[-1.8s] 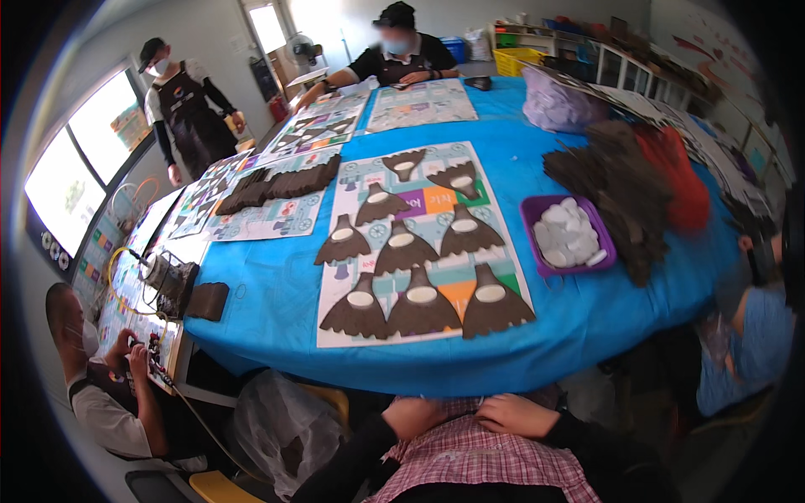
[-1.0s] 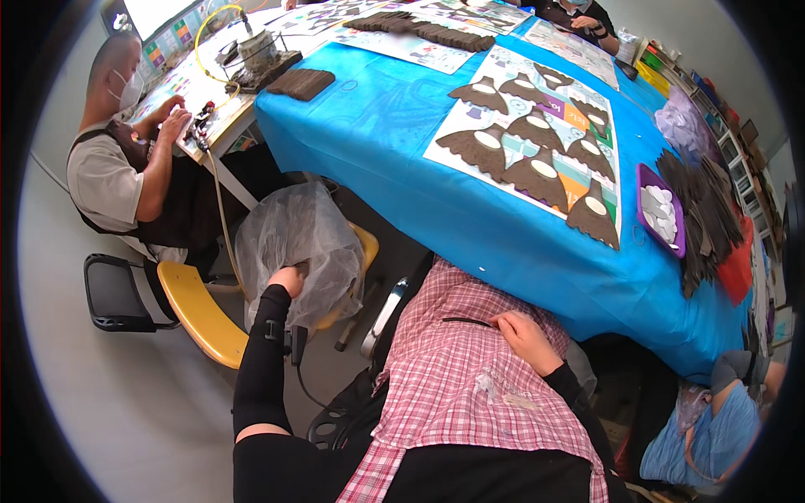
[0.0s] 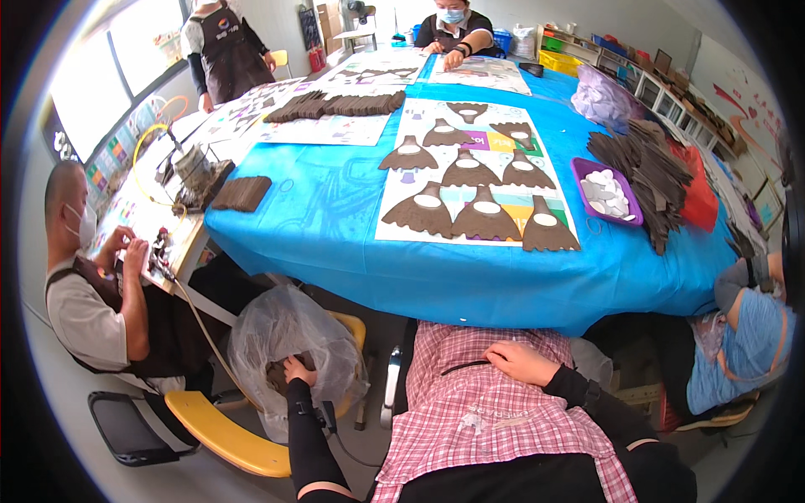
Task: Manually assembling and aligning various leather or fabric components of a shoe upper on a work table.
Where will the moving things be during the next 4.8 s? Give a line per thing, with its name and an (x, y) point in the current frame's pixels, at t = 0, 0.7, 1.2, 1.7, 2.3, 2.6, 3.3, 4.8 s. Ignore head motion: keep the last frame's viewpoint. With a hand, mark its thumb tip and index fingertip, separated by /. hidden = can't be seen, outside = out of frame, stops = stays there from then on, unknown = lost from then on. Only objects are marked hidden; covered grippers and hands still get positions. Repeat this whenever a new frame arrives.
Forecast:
bunch of brown leather strips: (288, 370) (286, 363) (286, 365) (281, 369) (256, 369) (230, 333) (310, 186) (310, 183)
left hand: (318, 370)/(290, 352) (302, 363)/(281, 353) (295, 355)/(278, 352) (285, 357)/(270, 348) (260, 376)/(241, 360) (235, 337)/(222, 319) (311, 180)/(281, 161) (311, 196)/(309, 188)

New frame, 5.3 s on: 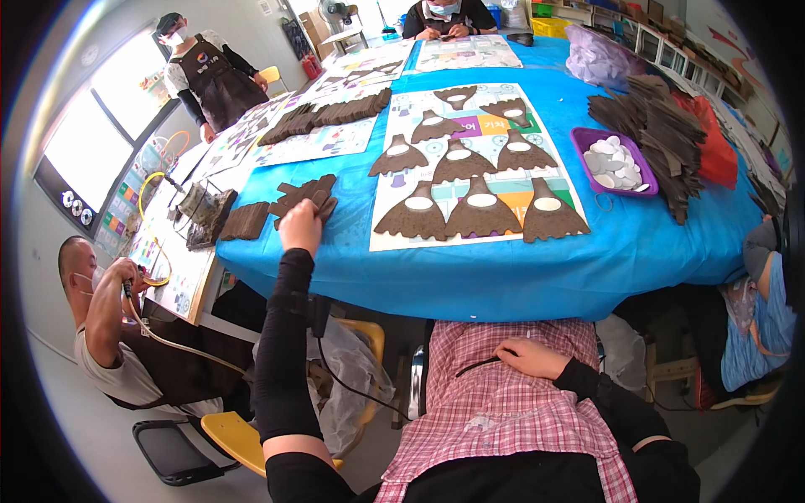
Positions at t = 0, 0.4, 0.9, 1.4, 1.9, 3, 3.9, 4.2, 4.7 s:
small stack of brown leather strips: hidden hidden hidden hidden hidden hidden (334, 221) (347, 258) (343, 254)
left hand: (316, 216)/(312, 211) (318, 219)/(316, 212) (280, 198)/(274, 190) (302, 213)/(293, 207) (314, 228)/(306, 219) (305, 225)/(303, 223) (336, 240)/(341, 245) (356, 261)/(370, 264) (337, 248)/(367, 252)
right hand: (500, 355)/(499, 352) (500, 356)/(498, 353) (501, 356)/(500, 355) (500, 356)/(499, 353) (435, 366)/(432, 356) (367, 292)/(364, 295) (368, 256)/(364, 247) (372, 249)/(373, 248) (382, 243)/(386, 242)

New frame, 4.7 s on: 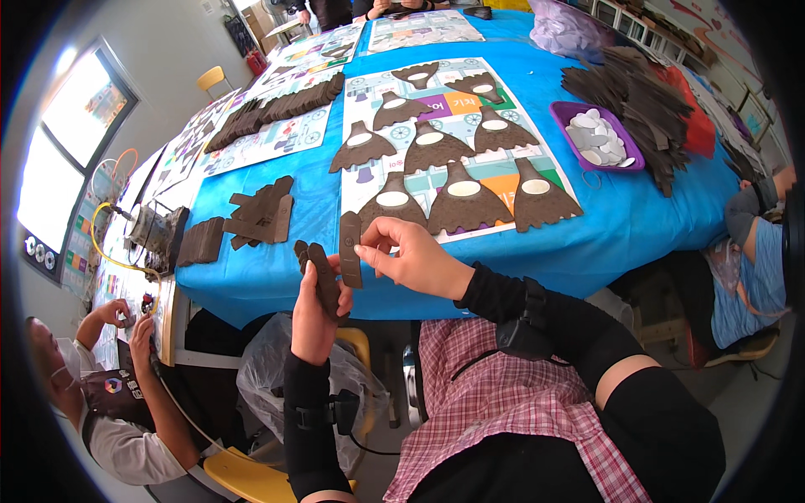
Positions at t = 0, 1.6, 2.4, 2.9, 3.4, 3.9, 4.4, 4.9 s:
small stack of brown leather strips: (320, 277) (310, 219) (317, 223) stops
single brown leather strip: (351, 249) (527, 209) (522, 208) hidden hidden hidden hidden hidden
brown scalloped shoe piece with white oval: (465, 202) (465, 202) (465, 202) (456, 202) (462, 200) (471, 201) (482, 214) (476, 213)
left hand: (308, 263)/(343, 263) (310, 225)/(293, 212) (318, 234)/(308, 218) (310, 238)/(302, 224) (317, 232)/(300, 208) (444, 227)/(425, 181) (471, 251)/(457, 210) (468, 254)/(458, 212)
right hand: (361, 252)/(364, 249) (521, 174)/(514, 163) (508, 187)/(500, 178) (473, 217)/(483, 191) (477, 217)/(501, 190) (476, 222)/(475, 200) (522, 227)/(541, 186) (519, 218)/(511, 190)

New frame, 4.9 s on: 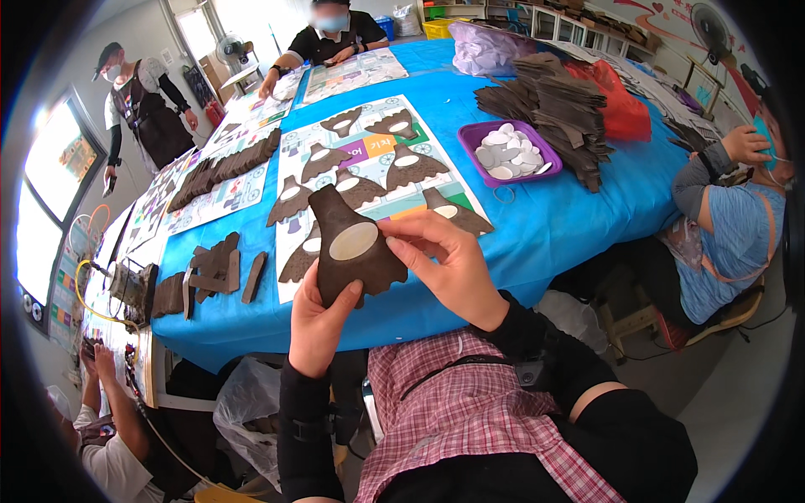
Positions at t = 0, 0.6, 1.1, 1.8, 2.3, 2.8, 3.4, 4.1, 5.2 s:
brown scalloped shoe piece with white oval: (355, 251) (363, 255) (361, 268) (352, 270) (356, 269) (358, 269) (363, 267) (366, 270) (384, 237)
left hand: (360, 287)/(350, 251) (367, 287)/(354, 252) (321, 224)/(339, 242) (303, 210)/(326, 233) (312, 208)/(335, 234) (314, 211)/(333, 238) (299, 211)/(330, 226) (342, 276)/(319, 229) (366, 280)/(371, 258)
right hand: (395, 250)/(384, 226) (400, 239)/(393, 232) (391, 260)/(396, 251) (384, 248)/(387, 246) (379, 249)/(385, 243) (379, 250)/(385, 244) (382, 246)/(387, 241) (392, 211)/(389, 215) (408, 182)/(422, 188)

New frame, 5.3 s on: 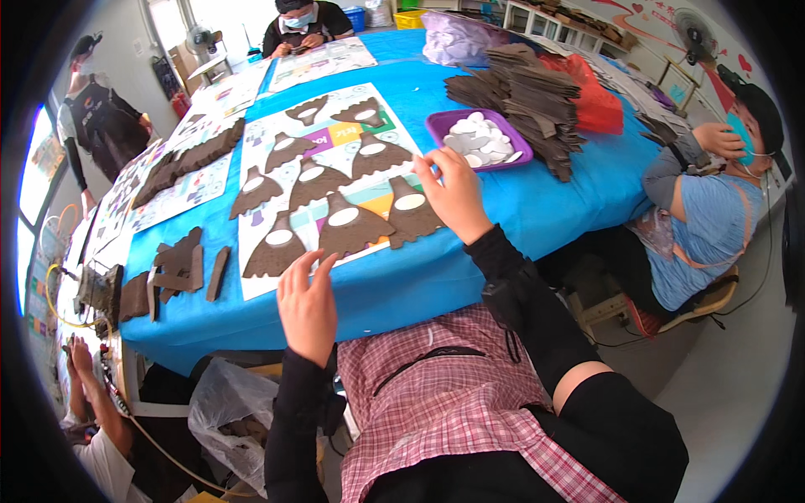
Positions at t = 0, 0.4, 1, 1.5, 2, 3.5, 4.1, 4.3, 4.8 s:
small stack of brown leather strips: (218, 273) (218, 273) (218, 273) (222, 264) (237, 273) (224, 271) stops
few brown leather strips: hidden hidden hidden hidden hidden hidden hidden (179, 282) (196, 292)
left hand: (326, 282)/(332, 258) (267, 307)/(264, 287) (189, 299)/(170, 289) (222, 274)/(222, 273) (244, 293)/(232, 274) (198, 284)/(193, 281) (187, 289)/(183, 277) (178, 290)/(173, 273) (181, 281)/(178, 277)
right hand: (418, 166)/(427, 175) (434, 240)/(438, 229) (462, 232)/(467, 215) (443, 243)/(445, 224) (270, 299)/(266, 289) (218, 253)/(214, 264) (215, 263)/(214, 271) (212, 266)/(210, 273) (216, 260)/(211, 268)

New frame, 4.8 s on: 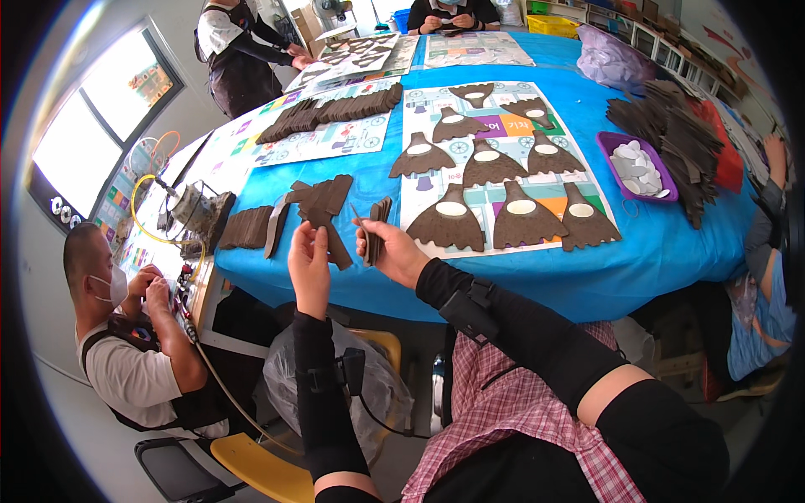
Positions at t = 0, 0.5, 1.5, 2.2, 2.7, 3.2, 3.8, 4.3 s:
small stack of brown leather strips: (376, 230) (372, 231) (352, 220) (371, 212) (376, 209) (370, 198) (385, 211) (387, 170)
few brown leather strips: (333, 244) (353, 246) hidden hidden hidden hidden hidden hidden
handful of long brown leather strips: hidden hidden hidden (334, 196) (336, 195) (336, 209) (354, 260) (368, 255)
left hand: (320, 229)/(315, 224) (346, 235)/(337, 228) (356, 217)/(356, 200) (305, 241)/(288, 230) (335, 209)/(318, 202) (337, 225)/(334, 218) (357, 266)/(370, 252) (371, 274)/(386, 263)
right hand: (366, 218)/(355, 223) (360, 222)/(351, 225) (346, 234)/(350, 220) (352, 212)/(353, 219) (357, 208)/(357, 215) (344, 203)/(352, 208) (363, 225)/(366, 226) (366, 197)/(375, 201)

